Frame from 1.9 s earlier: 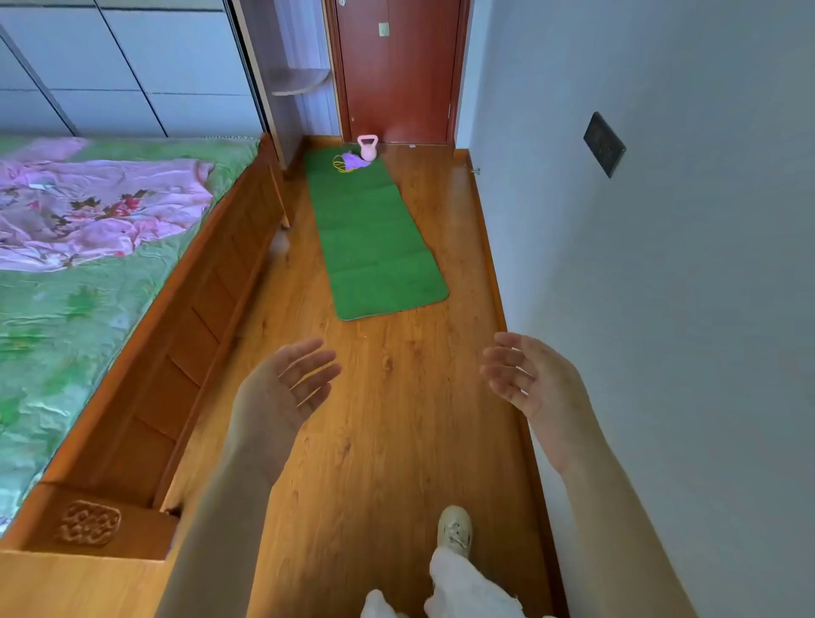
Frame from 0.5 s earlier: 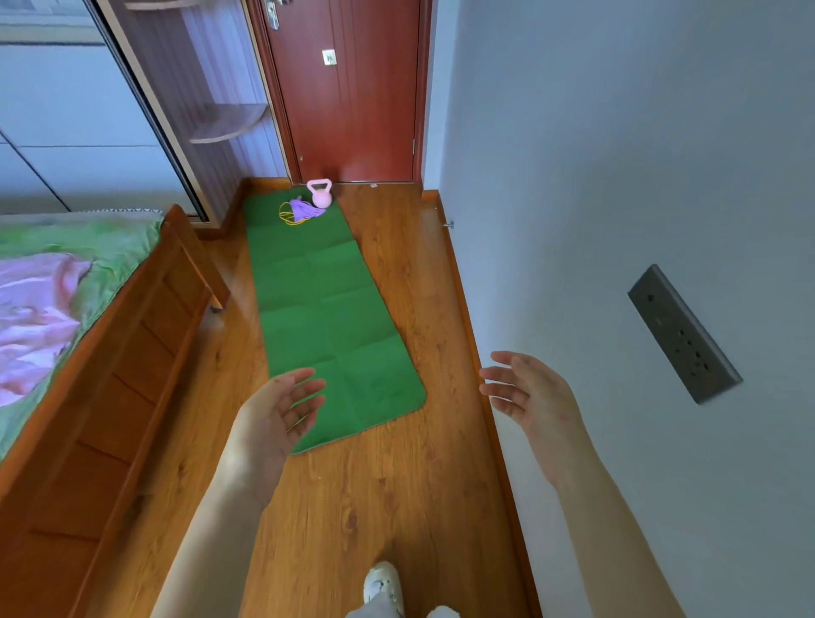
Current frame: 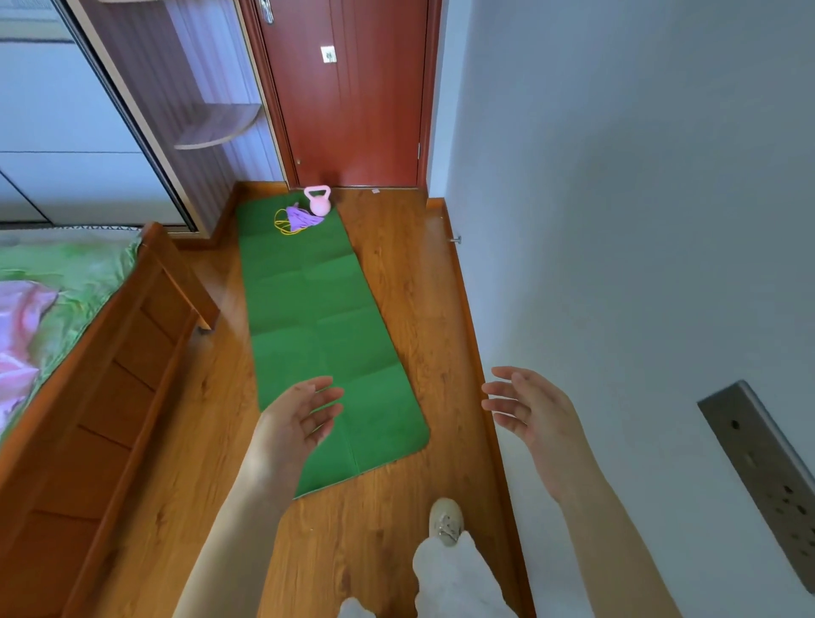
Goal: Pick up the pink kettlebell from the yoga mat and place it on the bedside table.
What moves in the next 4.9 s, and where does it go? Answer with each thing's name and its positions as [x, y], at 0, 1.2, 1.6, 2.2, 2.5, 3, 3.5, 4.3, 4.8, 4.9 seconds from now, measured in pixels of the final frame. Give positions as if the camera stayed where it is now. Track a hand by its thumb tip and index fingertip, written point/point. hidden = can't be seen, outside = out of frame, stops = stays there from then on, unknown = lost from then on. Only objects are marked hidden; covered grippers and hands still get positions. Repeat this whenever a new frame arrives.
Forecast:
left hand: [310, 385]/[335, 378] [372, 185]/[385, 182] [376, 151]/[386, 148] [388, 100]/[396, 95] [386, 93]/[393, 89] [364, 60]/[368, 55] [348, 44]/[353, 38] [316, 37]/[320, 32] [282, 33]/[283, 36] [278, 44]/[279, 40]
right hand: [511, 375]/[490, 373] [481, 180]/[469, 179] [469, 142]/[458, 142] [447, 92]/[441, 93] [440, 81]/[434, 82] [413, 49]/[409, 50] [394, 33]/[391, 38] [354, 25]/[350, 25] [317, 35]/[313, 34] [310, 38]/[307, 38]

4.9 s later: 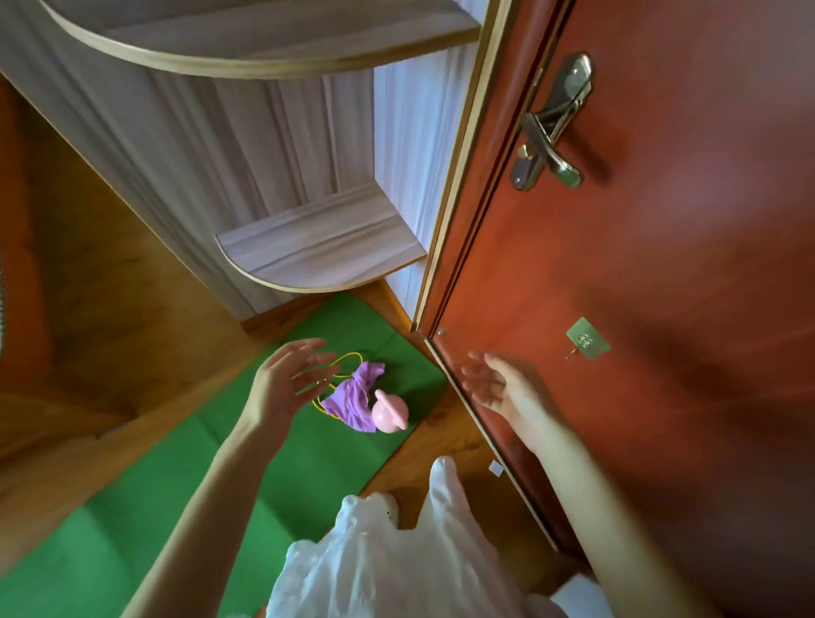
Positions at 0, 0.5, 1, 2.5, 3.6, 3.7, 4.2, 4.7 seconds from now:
pink kettlebell: [390, 413] [390, 413] [390, 413] [394, 421] [370, 413] [363, 411] [309, 417] outside
left hand: [310, 348]/[327, 342] [349, 346]/[352, 333] [349, 377]/[352, 369] [359, 427]/[365, 422] [327, 454]/[331, 442] [305, 458]/[314, 444] [159, 575]/[187, 546] outside
right hand: [482, 359]/[467, 356] [427, 331]/[419, 330] [403, 372]/[399, 373] [388, 409]/[394, 410] [359, 401]/[371, 405] [351, 401]/[363, 404] [277, 429]/[301, 430] outside

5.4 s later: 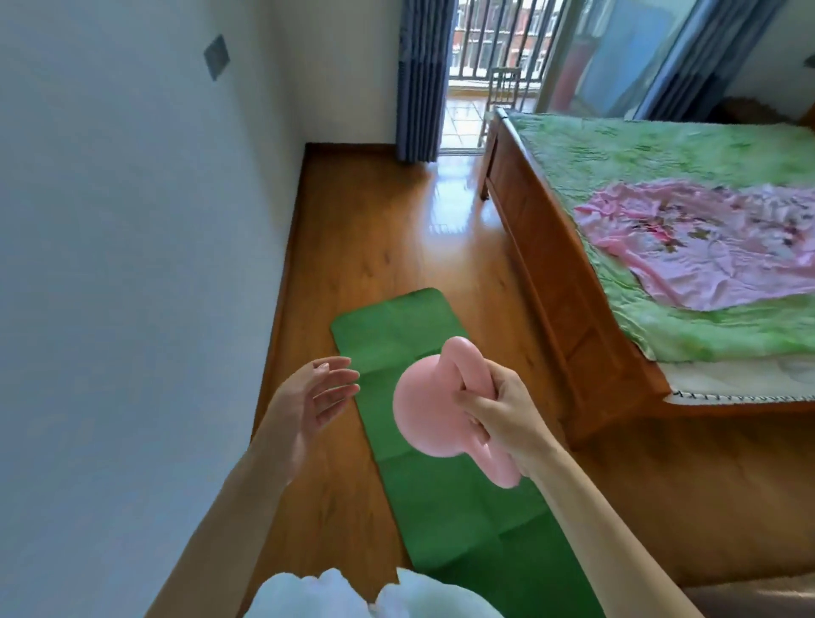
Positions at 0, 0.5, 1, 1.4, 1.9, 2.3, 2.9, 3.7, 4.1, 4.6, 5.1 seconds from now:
pink kettlebell: [447, 408] [348, 314] [308, 229] [316, 174] [332, 136] [333, 99] [363, 68] [409, 29] [427, 24] [473, 21] [505, 23]
left hand: [328, 365]/[353, 363] [241, 291]/[260, 287] [230, 207]/[245, 206] [249, 154]/[262, 155] [269, 124]/[280, 126] [284, 86]/[293, 87] [324, 58]/[331, 60] [384, 28]/[390, 30] [409, 20]/[414, 22] [460, 13]/[464, 14] [501, 8]/[505, 9]
right hand: [453, 394]/[444, 372] [355, 304]/[344, 294] [317, 222]/[309, 217] [321, 166]/[312, 159] [336, 131]/[329, 126] [337, 95]/[333, 91] [365, 63]/[364, 61] [413, 28]/[413, 24] [432, 22]/[433, 19] [477, 20]/[477, 17] [510, 19]/[511, 20]

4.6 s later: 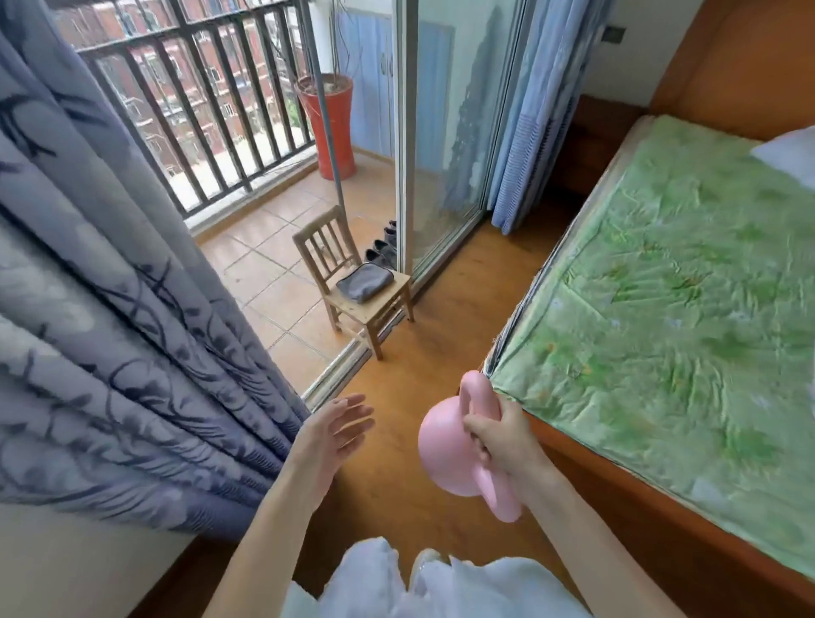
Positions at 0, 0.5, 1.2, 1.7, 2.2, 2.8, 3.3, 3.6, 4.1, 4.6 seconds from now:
pink kettlebell: [465, 446] [440, 283] [460, 194] [532, 148] [564, 113] [595, 81] [638, 65] [643, 62] [639, 47] [624, 44]
left hand: [348, 400]/[369, 398] [381, 239]/[394, 238] [415, 168]/[424, 169] [489, 120]/[496, 123] [533, 88]/[539, 89] [571, 70]/[578, 71] [611, 56]/[620, 55] [621, 48]/[628, 49] [613, 38]/[619, 38] [603, 32]/[608, 33]
right hand: [472, 427]/[470, 425] [447, 270]/[446, 265] [469, 188]/[468, 189] [537, 143]/[535, 146] [571, 109]/[569, 112] [602, 80]/[599, 80] [640, 66]/[640, 62] [645, 61]/[645, 61] [639, 47]/[639, 46] [624, 40]/[622, 43]

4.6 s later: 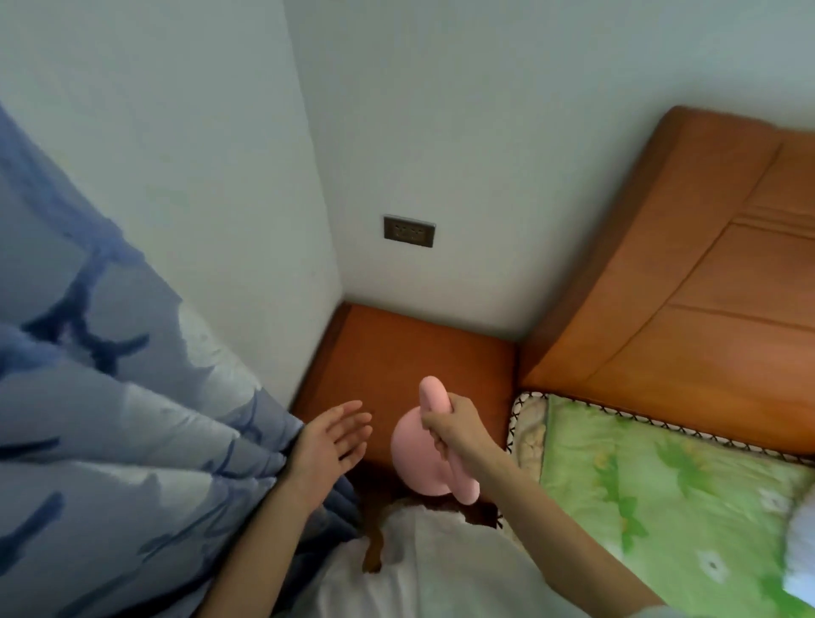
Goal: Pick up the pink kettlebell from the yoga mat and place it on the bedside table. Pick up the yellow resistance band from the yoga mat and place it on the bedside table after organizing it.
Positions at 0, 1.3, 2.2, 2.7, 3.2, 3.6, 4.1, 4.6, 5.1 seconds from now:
pink kettlebell: [429, 449] [359, 318] [347, 301] [350, 297] [350, 297] [350, 297] [350, 297] hidden hidden
left hand: [345, 411]/[364, 406] [304, 297]/[317, 293] [304, 295]/[316, 290] [319, 274]/[334, 274] [382, 216]/[402, 222] [455, 214]/[482, 217] [528, 323]/[549, 336] outside unknown
right hand: [426, 421]/[424, 415] [352, 304]/[353, 300] [344, 283]/[347, 283] [373, 281]/[364, 276] [512, 218]/[502, 212] [628, 255]/[613, 245] [690, 484]/[673, 457] outside unknown

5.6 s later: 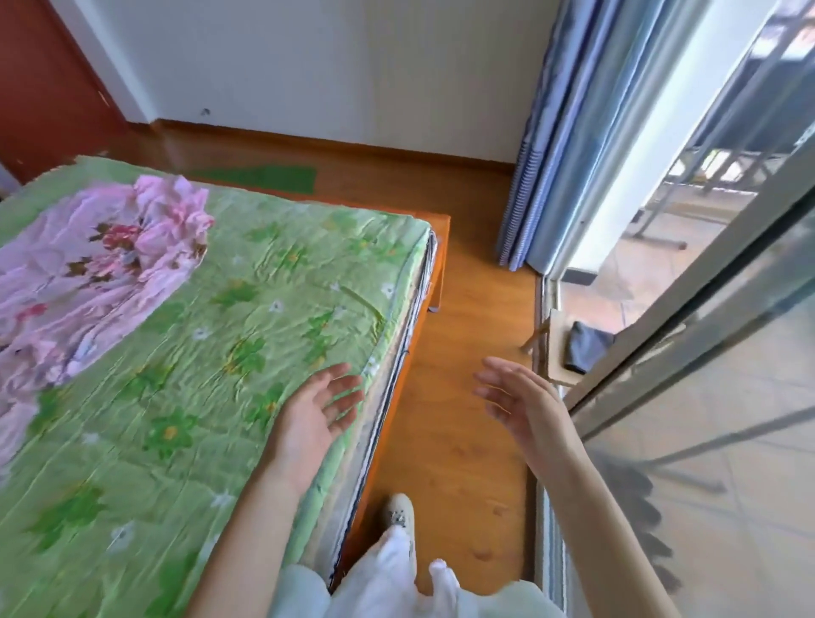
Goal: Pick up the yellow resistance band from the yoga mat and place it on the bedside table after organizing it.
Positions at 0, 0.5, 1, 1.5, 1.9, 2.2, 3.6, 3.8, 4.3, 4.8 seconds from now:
left hand: [331, 375]/[352, 368] [419, 255]/[436, 255] [463, 174]/[475, 174] [479, 119]/[490, 117] [465, 80]/[474, 77] [449, 75]/[457, 73] [384, 35]/[389, 32] [362, 16]/[367, 12] [329, 7]/[333, 3] outside
right hand: [495, 370]/[481, 361] [541, 289]/[530, 279] [566, 186]/[556, 180] [574, 123]/[566, 118] [538, 77]/[531, 75] [521, 72]/[515, 68] [416, 22]/[410, 24] [395, 0]/[390, 1] outside outside

